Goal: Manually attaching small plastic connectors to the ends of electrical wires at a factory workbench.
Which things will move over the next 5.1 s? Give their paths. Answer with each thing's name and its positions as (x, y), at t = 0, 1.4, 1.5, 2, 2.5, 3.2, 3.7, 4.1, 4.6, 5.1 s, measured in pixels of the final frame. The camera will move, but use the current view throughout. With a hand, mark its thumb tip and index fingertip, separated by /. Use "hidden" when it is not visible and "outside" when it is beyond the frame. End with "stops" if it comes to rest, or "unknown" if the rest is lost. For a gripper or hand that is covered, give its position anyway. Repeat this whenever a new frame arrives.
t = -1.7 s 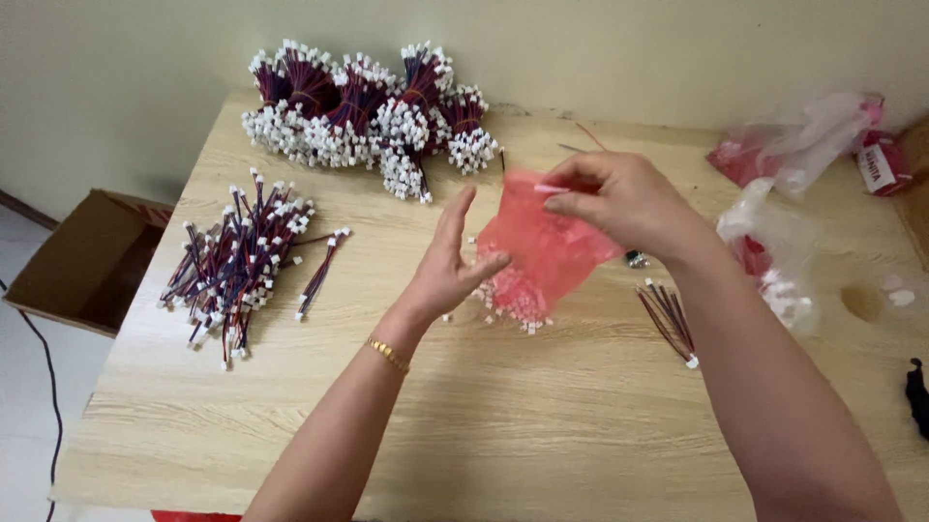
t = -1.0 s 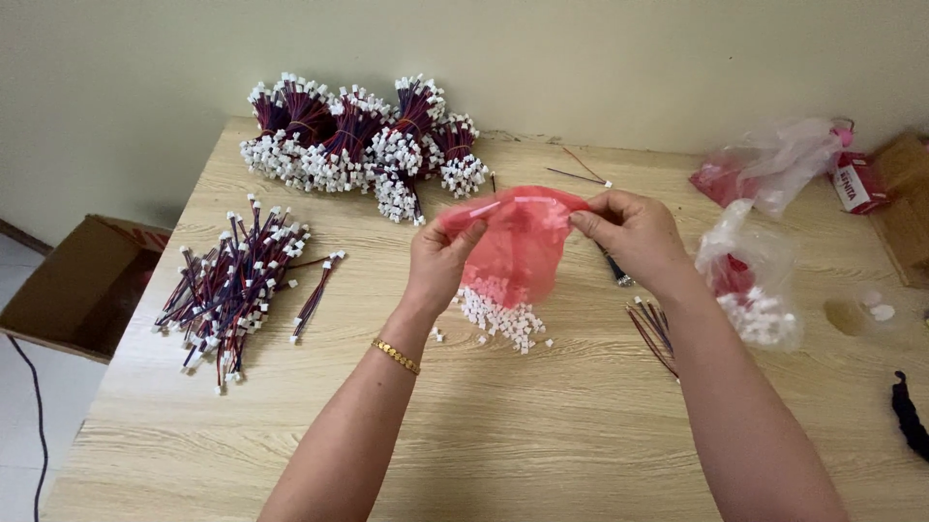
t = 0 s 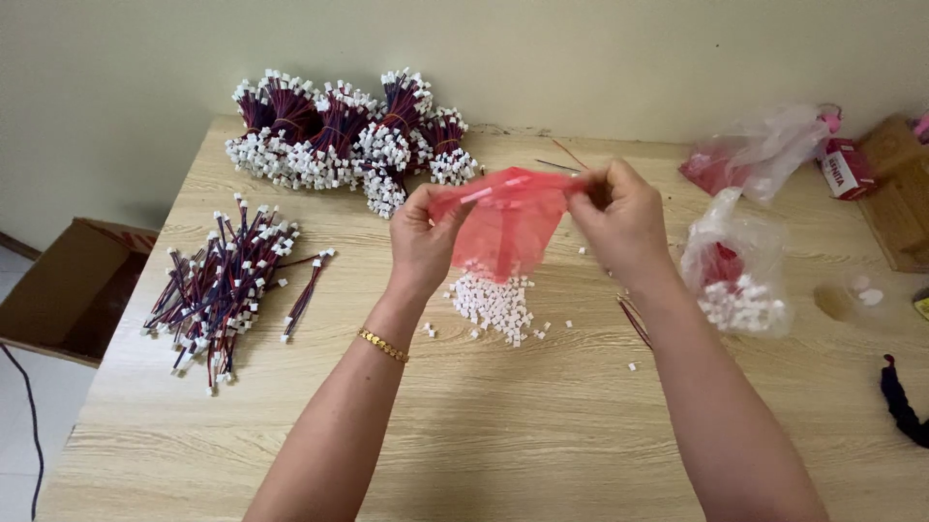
pink plastic zip bag: (508, 220) (534, 249) (546, 243) (746, 240) outside (855, 219) stops
small bunch of red and blue wires: (634, 319) (634, 319) (634, 319) (634, 319) (634, 319) (634, 319) (634, 319) (634, 319) (650, 330) (659, 333)
left hand: (476, 201)/(465, 193) (458, 245)/(463, 243) (468, 240)/(471, 243) (395, 309)/(401, 301) unknown
right hand: (567, 200)/(573, 192) (598, 279)/(585, 264) (622, 288)/(612, 277) (816, 308)/(828, 296) outside (568, 378)/(615, 347) (514, 274)/(543, 248) (497, 277)/(510, 254) (675, 368)/(685, 360) (660, 370)/(693, 353)

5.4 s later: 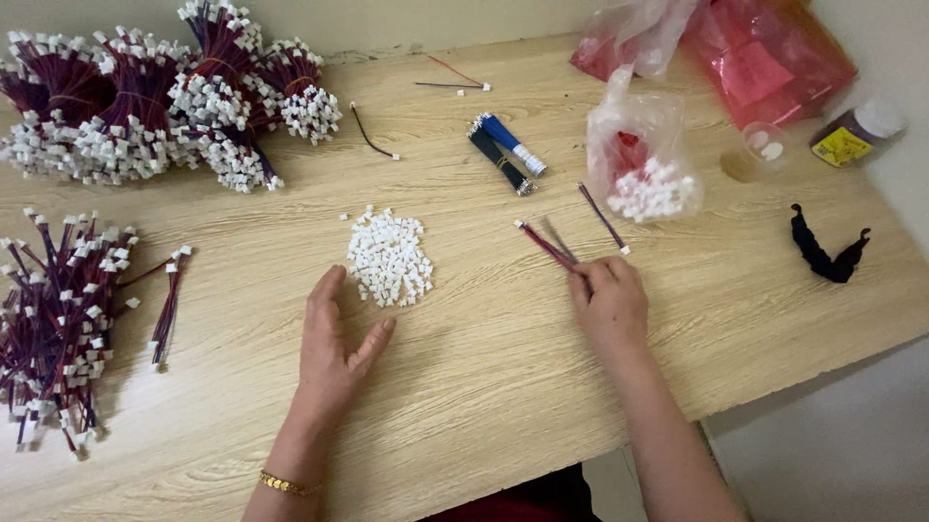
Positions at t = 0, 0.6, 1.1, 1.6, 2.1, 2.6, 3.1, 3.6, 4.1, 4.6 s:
small bunch of red and blue wires: (552, 246) (510, 292) stops
red and blue wire with white plug: (604, 218) (602, 217) (433, 311) (394, 341) (395, 337) (426, 301) (404, 322) (399, 315) (395, 319) (391, 325)
left hand: (392, 323)/(340, 265) (390, 320)/(342, 265) (419, 346)/(381, 289) (385, 368)/(357, 314) (368, 350)/(381, 360) (361, 332)/(367, 349) (390, 335)/(392, 330) (380, 332)/(388, 330) (381, 314)/(386, 316) (368, 338)/(366, 338)
right hand: (572, 279)/(577, 273) (618, 249)/(627, 246) (466, 296)/(456, 309) (417, 351)/(411, 322) (418, 337)/(408, 303) (466, 284)/(460, 260) (395, 327)/(391, 326) (396, 329)/(393, 327) (399, 294)/(409, 305) (388, 333)/(392, 342)

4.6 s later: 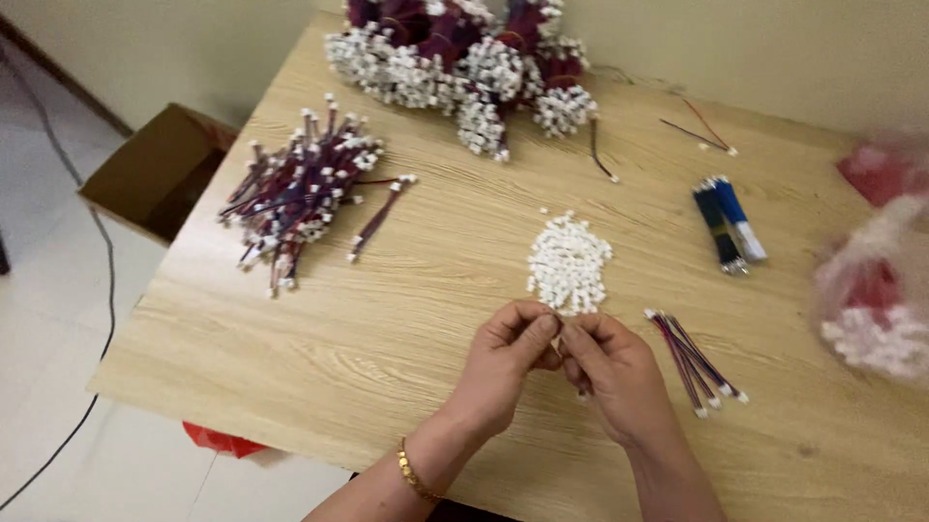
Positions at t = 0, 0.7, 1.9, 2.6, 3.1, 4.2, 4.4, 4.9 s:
left hand: (554, 324)/(550, 324) (558, 321)/(560, 316) (565, 324)/(571, 321) (549, 321)/(553, 327) (547, 322)/(555, 332) (556, 326)/(557, 336) (555, 326)/(556, 339) (558, 316)/(556, 322)

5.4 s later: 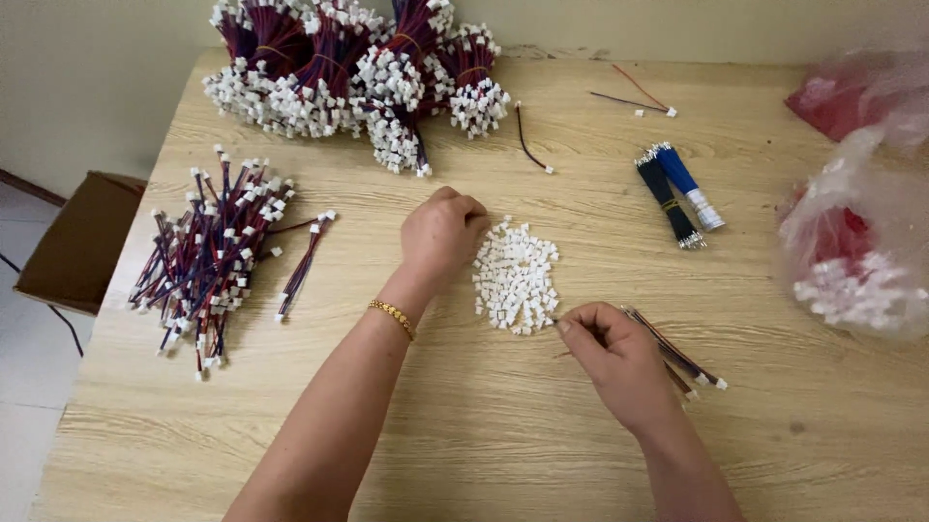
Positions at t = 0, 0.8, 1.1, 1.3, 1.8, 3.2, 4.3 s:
red and blue wire with white plug: (563, 331) (542, 401) (542, 409) (537, 408) (534, 406) (530, 396) (523, 396)
small white plastic connector: (491, 276) (523, 366) (523, 371) (519, 374) (520, 370) (525, 373) (510, 362)
left hand: (490, 218)/(480, 217) (510, 358)/(526, 350) (509, 359)/(526, 353) (506, 361)/(523, 354) (507, 364)/(522, 354) (514, 369)/(523, 362) (496, 353)/(508, 347)
right hand: (563, 326)/(563, 335) (547, 375)/(546, 380) (548, 382)/(547, 384) (541, 383)/(540, 385) (539, 383)/(542, 386) (536, 377)/(534, 379) (523, 401)/(523, 395)

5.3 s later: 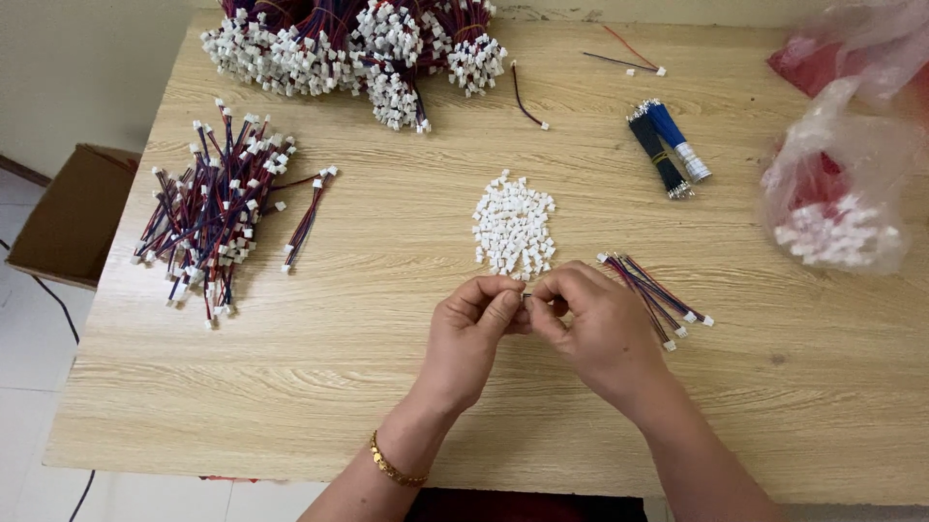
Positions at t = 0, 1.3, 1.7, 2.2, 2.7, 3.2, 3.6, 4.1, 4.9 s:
red and blue wire with white plug: (530, 297) (521, 350) stops
red and blue wire with white plug: hidden (641, 237) (522, 292) (543, 331) (565, 312) (532, 331) (535, 321) (536, 325) (535, 313)
left hand: (511, 293)/(519, 287) (500, 314)/(495, 282) (558, 323)/(563, 289) (534, 336)/(542, 331) (502, 325)/(501, 340) (519, 339)/(516, 337) (506, 316)/(519, 317) (517, 319)/(522, 317) (525, 311)/(528, 310)
right hand: (529, 298)/(539, 302) (691, 289)/(692, 272) (579, 332)/(586, 294) (578, 345)/(579, 297) (615, 308)/(612, 281) (536, 335)/(530, 332) (546, 330)/(541, 328) (544, 335)/(541, 333) (538, 320)/(537, 317)

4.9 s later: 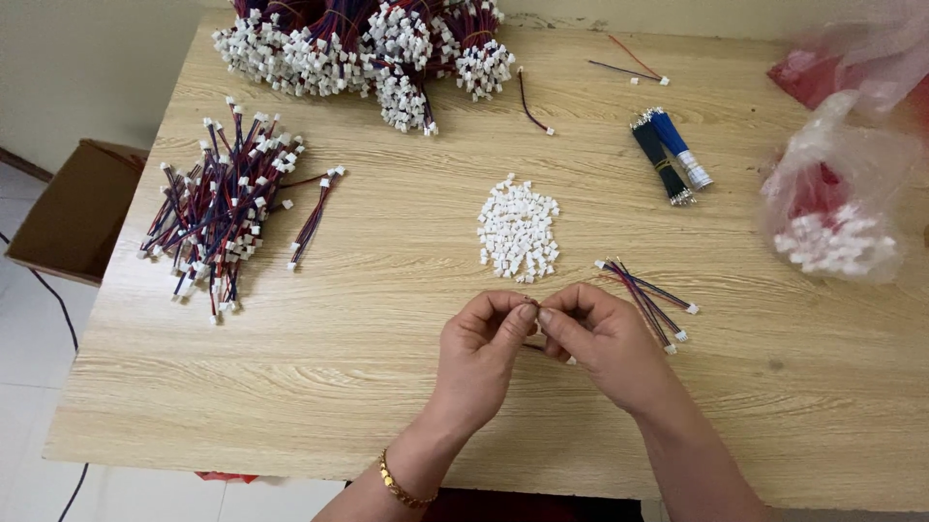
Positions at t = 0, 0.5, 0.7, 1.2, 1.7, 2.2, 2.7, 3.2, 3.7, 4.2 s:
red and blue wire with white plug: (540, 310) (539, 312) (536, 308) (531, 307) (532, 311) (527, 319) (538, 321) (536, 310) (521, 325) (517, 322)
small white plastic connector: hidden hidden hidden hidden hidden hidden (485, 254) (486, 256) (502, 308) (501, 312)
left hand: (530, 308)/(533, 307) (526, 304)/(528, 304) (522, 301)/(524, 302) (517, 311)/(520, 305) (503, 300)/(522, 307) (515, 311)/(513, 318) (487, 267)/(474, 257) (484, 265)/(480, 257) (492, 307)/(499, 296) (491, 311)/(499, 300)
right hand: (542, 318)/(541, 315) (540, 320)/(539, 317) (540, 316)/(540, 315) (535, 317)/(530, 311) (536, 316)/(533, 318) (529, 327)/(530, 326) (537, 320)/(538, 322) (538, 311)/(539, 312) (524, 330)/(526, 329) (514, 325)/(516, 327)

